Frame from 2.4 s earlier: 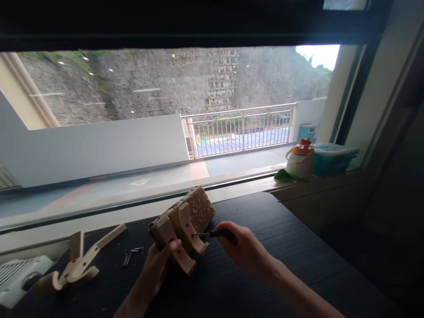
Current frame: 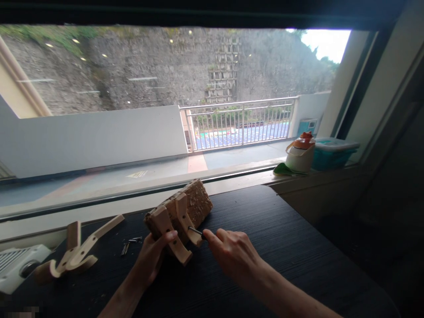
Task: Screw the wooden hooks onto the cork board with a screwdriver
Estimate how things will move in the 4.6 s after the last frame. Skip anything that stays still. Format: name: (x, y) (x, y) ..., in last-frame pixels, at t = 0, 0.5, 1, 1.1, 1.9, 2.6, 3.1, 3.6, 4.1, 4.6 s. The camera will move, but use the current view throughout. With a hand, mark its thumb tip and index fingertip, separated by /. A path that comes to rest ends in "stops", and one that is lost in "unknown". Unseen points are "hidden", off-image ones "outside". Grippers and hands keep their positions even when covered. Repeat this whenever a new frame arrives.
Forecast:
right hand: (215, 242)/(206, 236) (210, 244)/(206, 236) (210, 240)/(208, 242) (211, 238)/(208, 243) (210, 242)/(208, 236) (210, 241)/(208, 241) (211, 243)/(208, 235) (213, 243)/(209, 237) (213, 238)/(210, 239) (212, 244)/(211, 244)

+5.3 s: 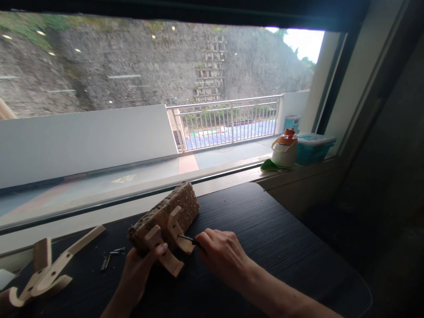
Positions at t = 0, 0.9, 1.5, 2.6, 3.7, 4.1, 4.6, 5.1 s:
right hand: (201, 246)/(201, 248) (200, 248)/(196, 245) (202, 243)/(202, 236) (203, 246)/(199, 244) (200, 243)/(197, 235) (199, 246)/(194, 238) stops

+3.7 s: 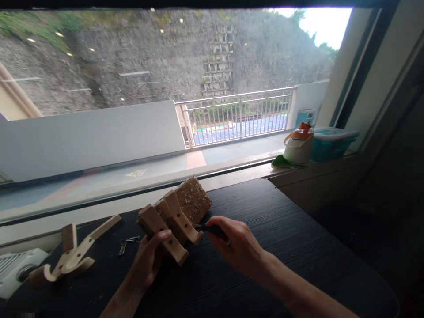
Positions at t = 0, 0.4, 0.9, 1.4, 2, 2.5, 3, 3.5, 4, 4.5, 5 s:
black-handled screwdriver: (208, 229) (205, 231) (205, 231) (205, 231) (205, 230) (205, 232) (206, 235) (207, 235) (208, 236) (208, 239) (211, 237)
left hand: (171, 231)/(170, 226) (171, 231)/(170, 227) (172, 231)/(170, 227) (172, 231)/(170, 226) (173, 231)/(170, 224) (177, 235)/(174, 231) (178, 236)/(175, 229) stops
right hand: (211, 236)/(207, 228) (210, 239)/(204, 231) (209, 240)/(204, 233) (209, 240)/(204, 232) (211, 236)/(205, 232) (212, 231)/(206, 233) (211, 239)/(206, 237) (209, 240)/(204, 232) (207, 237)/(200, 238) (209, 245)/(198, 235) (211, 243)/(212, 231)

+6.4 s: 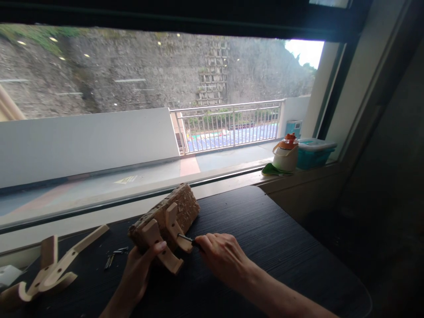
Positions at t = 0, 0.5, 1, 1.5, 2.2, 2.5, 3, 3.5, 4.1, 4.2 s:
right hand: (204, 249)/(199, 248) (200, 244)/(200, 246) (201, 246)/(199, 249) (206, 245)/(206, 239) (204, 247)/(200, 248) (201, 244)/(200, 250) (203, 247)/(202, 249) (202, 245)/(205, 247) (203, 241)/(204, 253) (203, 240)/(204, 254)

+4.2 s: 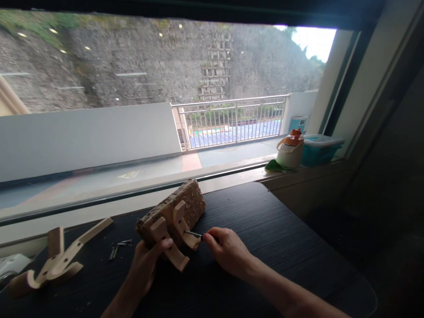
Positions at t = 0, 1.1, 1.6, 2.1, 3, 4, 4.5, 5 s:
cork board with wooden hooks: (172, 217) (171, 217) (173, 218) (172, 217) (173, 218) (176, 219) (179, 219) (186, 228)
black-handled screwdriver: (203, 237) (200, 235) (203, 235) (201, 237) (202, 235) (208, 237) (203, 237) (222, 209)
left hand: (173, 240)/(170, 233) (171, 235)/(169, 232) (172, 236)/(170, 233) (172, 236)/(170, 230) (173, 238)/(169, 231) (177, 240)/(171, 233) (170, 235)/(174, 230) (167, 232)/(173, 232)
right hand: (206, 235)/(206, 248) (206, 243)/(200, 238) (206, 232)/(204, 240) (204, 241)/(199, 238) (206, 238)/(205, 240) (210, 232)/(210, 249) (198, 248)/(194, 242) (218, 215)/(215, 216)

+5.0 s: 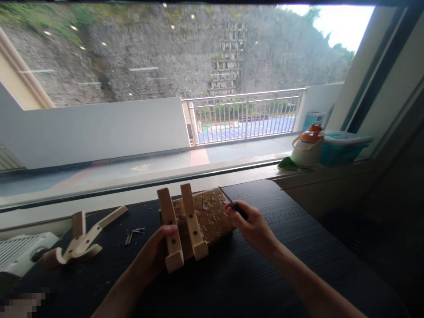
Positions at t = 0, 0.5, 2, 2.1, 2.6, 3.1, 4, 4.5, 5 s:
cork board with wooden hooks: (197, 221) (197, 264) (197, 264) (197, 264) (197, 264) (197, 264) (189, 253) (192, 244) (199, 240)
black-handled screwdriver: (234, 205) (226, 215) (230, 215) (230, 214) (230, 215) (230, 215) (228, 214) (228, 223) (228, 234)
small metal screw: hidden hidden hidden hidden hidden hidden (167, 217) (179, 229) hidden
left hand: (178, 224)/(184, 224) (138, 210)/(143, 210) (136, 231)/(134, 227) (137, 230)/(135, 227) (136, 231)/(133, 227) (120, 228)/(121, 227) (163, 211)/(164, 210) (173, 229)/(179, 225) (192, 233)/(193, 236)
right hand: (229, 210)/(225, 212) (224, 220)/(224, 225) (226, 219)/(228, 226) (225, 219)/(227, 225) (225, 219)/(226, 224) (225, 218)/(226, 224) (220, 216)/(218, 225) (217, 234)/(215, 221) (220, 242)/(218, 227)

